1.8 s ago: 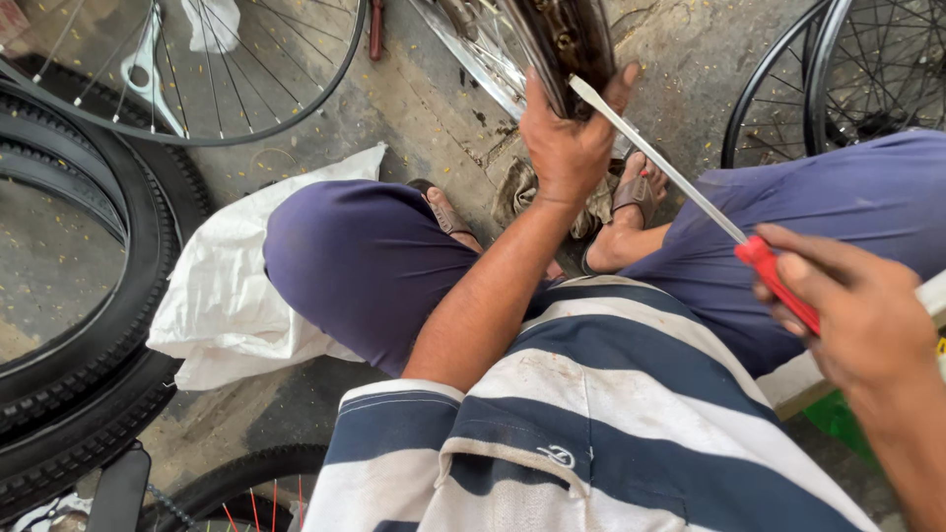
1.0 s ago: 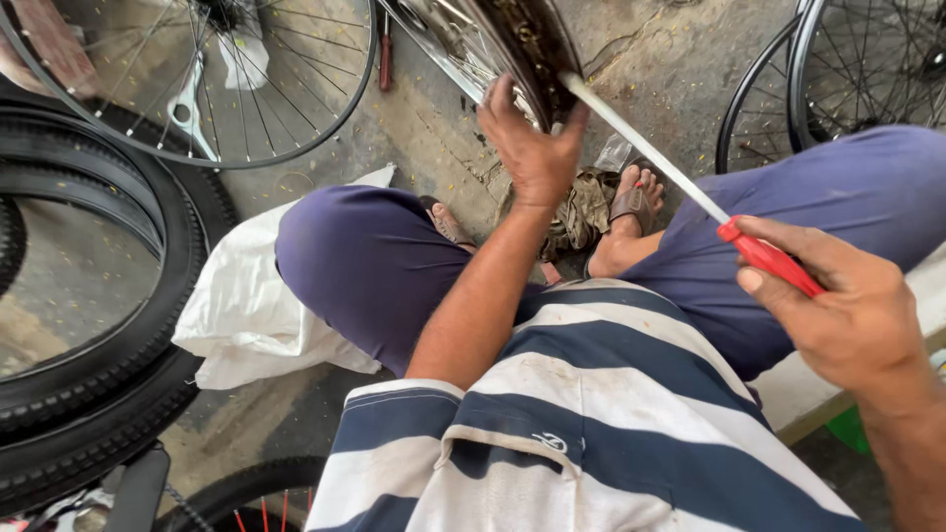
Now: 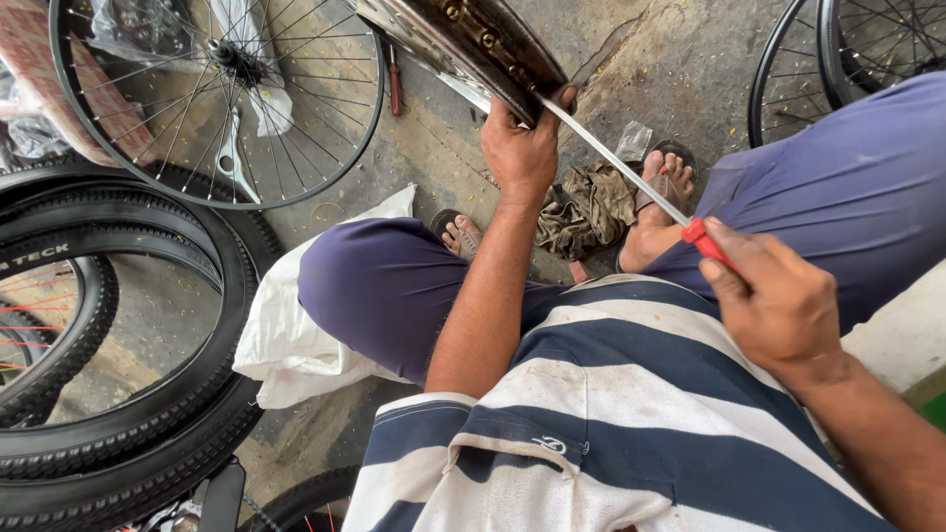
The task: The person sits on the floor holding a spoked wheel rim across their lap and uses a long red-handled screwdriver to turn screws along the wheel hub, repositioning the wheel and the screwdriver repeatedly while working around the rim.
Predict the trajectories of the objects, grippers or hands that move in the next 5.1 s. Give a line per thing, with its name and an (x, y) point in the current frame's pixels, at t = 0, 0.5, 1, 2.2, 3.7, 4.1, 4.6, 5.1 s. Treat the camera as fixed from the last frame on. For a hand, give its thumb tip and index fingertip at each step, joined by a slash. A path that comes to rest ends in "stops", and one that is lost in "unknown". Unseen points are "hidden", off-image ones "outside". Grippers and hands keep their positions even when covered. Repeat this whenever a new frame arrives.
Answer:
chrome spoked wheel with rusty rim: (458, 47) (443, 26) (461, 43) (471, 45) (480, 59) (474, 54) (482, 59) (489, 67)
right hand: (706, 260)/(710, 224) (705, 255)/(708, 220) (729, 244)/(721, 219) (726, 263)/(718, 226) (734, 261)/(734, 220) (708, 260)/(718, 217) (720, 257)/(708, 226) (714, 263)/(727, 215)

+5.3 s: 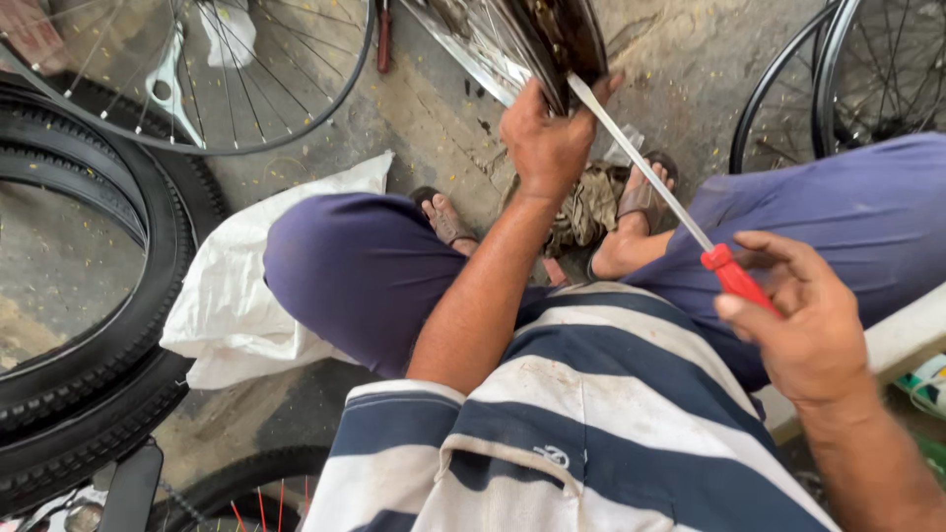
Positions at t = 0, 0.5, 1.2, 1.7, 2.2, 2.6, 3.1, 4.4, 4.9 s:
long red-handled screwdriver: (674, 204) (675, 205) (673, 200) (664, 199) (668, 189) (687, 195) (668, 197) (657, 108) (794, 132)
chrome spoked wheel with rusty rim: (514, 41) (517, 45) (509, 30) (496, 29) (496, 19) stops
left hand: (611, 77)/(579, 73) (615, 77)/(580, 69) (618, 72)/(584, 67) (605, 69)/(571, 64) (612, 62)/(575, 64) (621, 57)/(579, 63) (612, 55)/(571, 53) (558, 40)/outside (609, 43)/(548, 20)
right hand: (719, 293)/(740, 246) (729, 281)/(745, 240) (721, 278)/(723, 239) (713, 274)/(725, 240) (724, 266)/(726, 237) (732, 274)/(743, 242) (721, 293)/(738, 239) (698, 171)/(699, 143) (845, 233)/(877, 196)

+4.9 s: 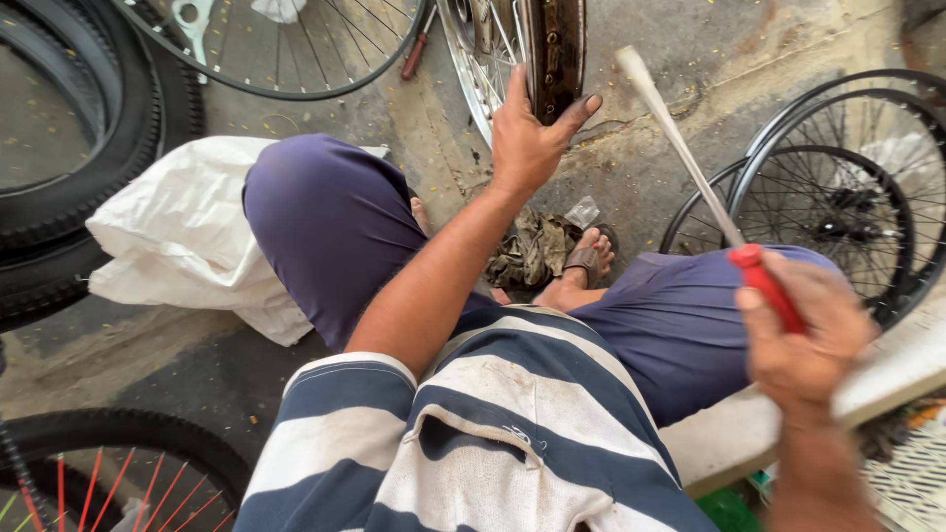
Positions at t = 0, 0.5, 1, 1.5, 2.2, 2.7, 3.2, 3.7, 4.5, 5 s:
long red-handled screwdriver: (709, 197) (733, 149) (736, 147) (755, 161) (712, 182) (637, 265) (666, 249) (699, 220) (701, 235) (708, 228)
chrome spoked wheel with rusty rim: (517, 52) (520, 64) (518, 65) (517, 74) (516, 67) (511, 59) (504, 23) (505, 31) (515, 47) (508, 41)
left hand: (595, 100)/(554, 73) (610, 100)/(575, 94) (614, 99)/(584, 94) (611, 106)/(579, 95) (604, 109)/(575, 94) (558, 131)/(540, 107) (580, 135)/(562, 133) (612, 132)/(586, 135) (623, 134)/(596, 135) (629, 131)/(604, 128)
right hand: (732, 282)/(756, 255) (819, 194)/(792, 166) (814, 229)/(823, 209) (835, 231)/(845, 217) (784, 231)/(772, 202) (666, 334)/(687, 316) (687, 316)/(699, 296) (723, 279)/(732, 253) (754, 279)/(756, 253) (743, 282)/(748, 248)

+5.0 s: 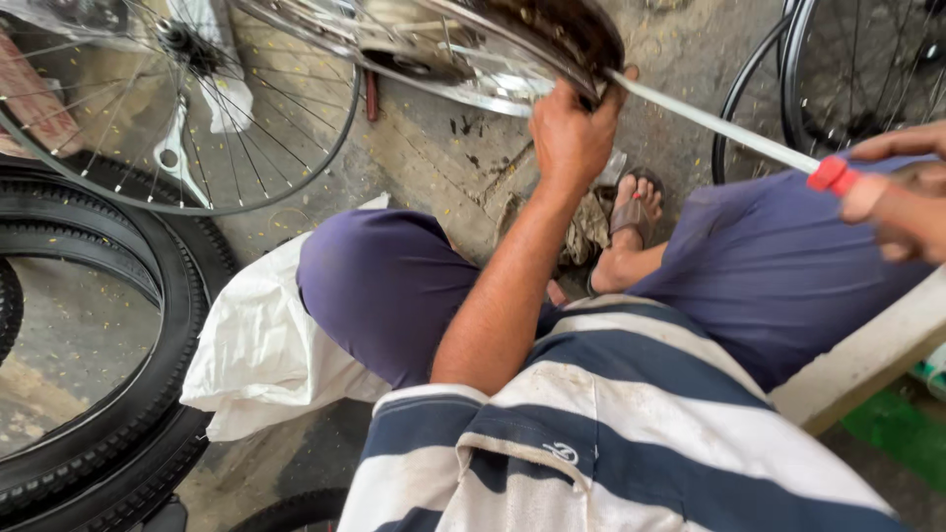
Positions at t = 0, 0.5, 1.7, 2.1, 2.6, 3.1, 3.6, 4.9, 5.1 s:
long red-handled screwdriver: (772, 149) (774, 157) (769, 145) (764, 132) (772, 132) (771, 138) (668, 123) (678, 208) (663, 204)
chrome spoked wheel with rusty rim: (455, 44) (456, 38) (457, 47) (456, 42) (457, 43) (453, 40) (466, 46) (430, 69) (435, 69)
left hand: (631, 79)/(601, 83) (630, 76)/(603, 86) (626, 83)/(599, 97) (627, 77)/(598, 84) (629, 80)/(604, 84) (615, 79)/(589, 79) (563, 105)/(478, 54) (529, 66)/(464, 26) (545, 63)/(493, 31)
right hand: (841, 204)/(834, 154) (857, 227)/(848, 156) (865, 184)/(834, 152) (852, 195)/(860, 160) (852, 183)/(863, 186) (871, 210)/(862, 155) (710, 191)/(716, 159) (718, 296)/(737, 253) (724, 286)/(735, 259)

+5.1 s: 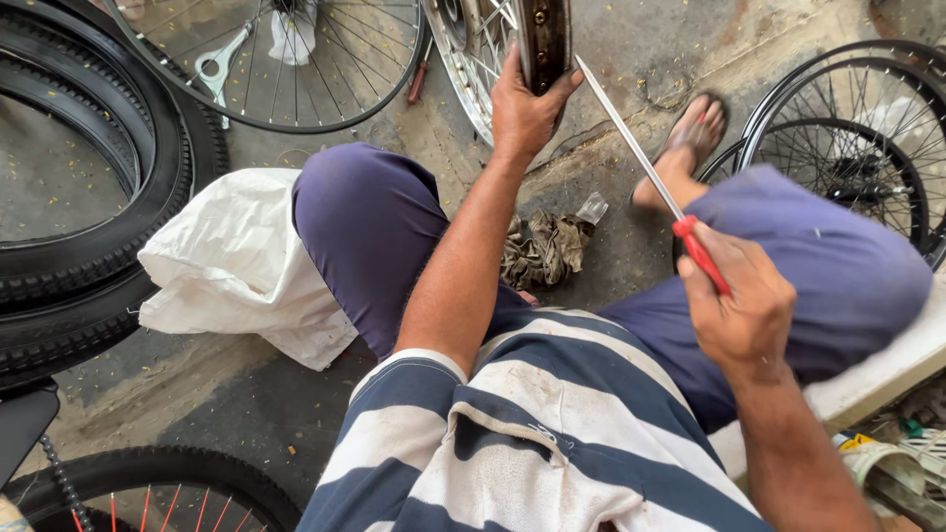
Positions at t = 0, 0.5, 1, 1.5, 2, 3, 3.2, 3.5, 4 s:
long red-handled screwdriver: (656, 183) (638, 165) (650, 179) (652, 186) (651, 192) (647, 196) (652, 200) (639, 195) (641, 194)
chrome spoked wheel with rusty rim: (500, 44) (512, 52) (514, 65) (513, 63) (514, 71) (505, 55) stops
left hand: (587, 64)/(553, 33) (599, 76)/(573, 64) (600, 81)/(569, 64) (595, 89)/(571, 77) (595, 92)/(568, 79) (594, 98)/(572, 86) (594, 105)/(574, 94) (591, 103)/(568, 92) (585, 98)/(562, 83)
right hand: (691, 264)/(705, 236) (681, 240)/(687, 209) (688, 257)/(694, 220) (700, 253)/(706, 209) (693, 265)/(703, 220) (689, 264)/(701, 222) (691, 256)/(697, 220) (682, 263)/(692, 223) (693, 258)/(688, 228)

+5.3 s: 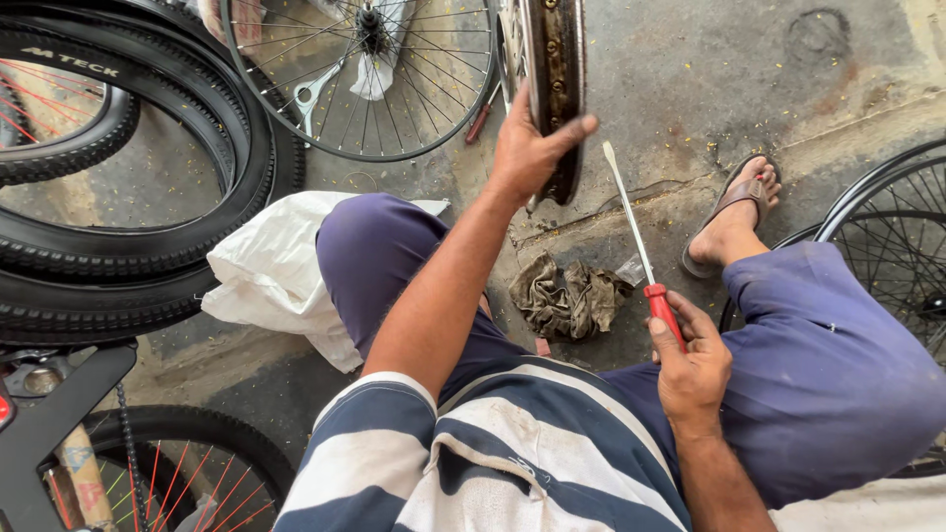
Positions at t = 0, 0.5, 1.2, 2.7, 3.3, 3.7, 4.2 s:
long red-handled screwdriver: (641, 251) (701, 309) (716, 280) (730, 299) (728, 305) (715, 281) (713, 283)
chrome spoked wheel with rusty rim: (541, 81) (558, 105) (557, 110) (551, 107) (549, 106) stops
left hand: (594, 124)/(560, 81) (652, 184)/(639, 182) (661, 183)/(636, 191) (655, 184)/(639, 182) stops
right hand: (655, 321)/(669, 294) (719, 390)/(742, 364) (764, 370)/(783, 338) (777, 384)/(808, 330) (775, 375)/(783, 351) (757, 356)/(777, 327) (760, 368)/(769, 327)

